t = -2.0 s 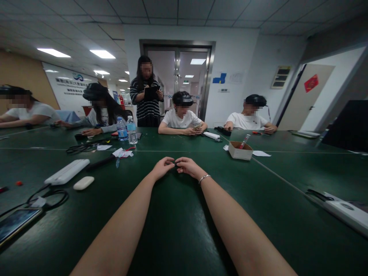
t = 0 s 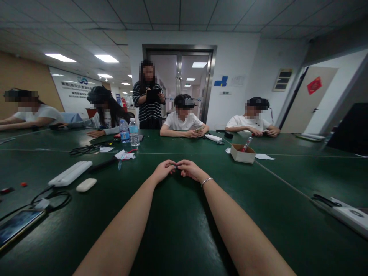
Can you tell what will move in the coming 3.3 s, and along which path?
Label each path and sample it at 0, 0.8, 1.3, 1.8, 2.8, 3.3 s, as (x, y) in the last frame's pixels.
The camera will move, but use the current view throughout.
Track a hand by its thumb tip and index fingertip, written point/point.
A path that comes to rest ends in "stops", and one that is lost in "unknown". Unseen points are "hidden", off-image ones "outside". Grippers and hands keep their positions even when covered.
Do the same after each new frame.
left hand: (175, 167)/(177, 165) (175, 167)/(176, 165) (176, 163)/(173, 171) (175, 163)/(175, 166) stops

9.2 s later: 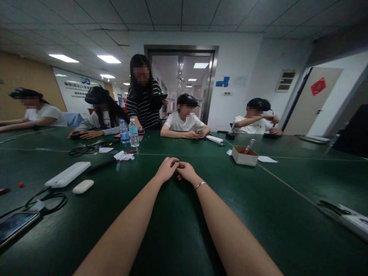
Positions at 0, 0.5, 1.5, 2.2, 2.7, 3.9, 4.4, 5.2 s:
small silver-white connector piece: (156, 164) (173, 166) (174, 169) stops
right hand: (175, 169)/(173, 167) (180, 168)/(178, 165) (180, 169)/(180, 164) (181, 163)/(180, 165) stops

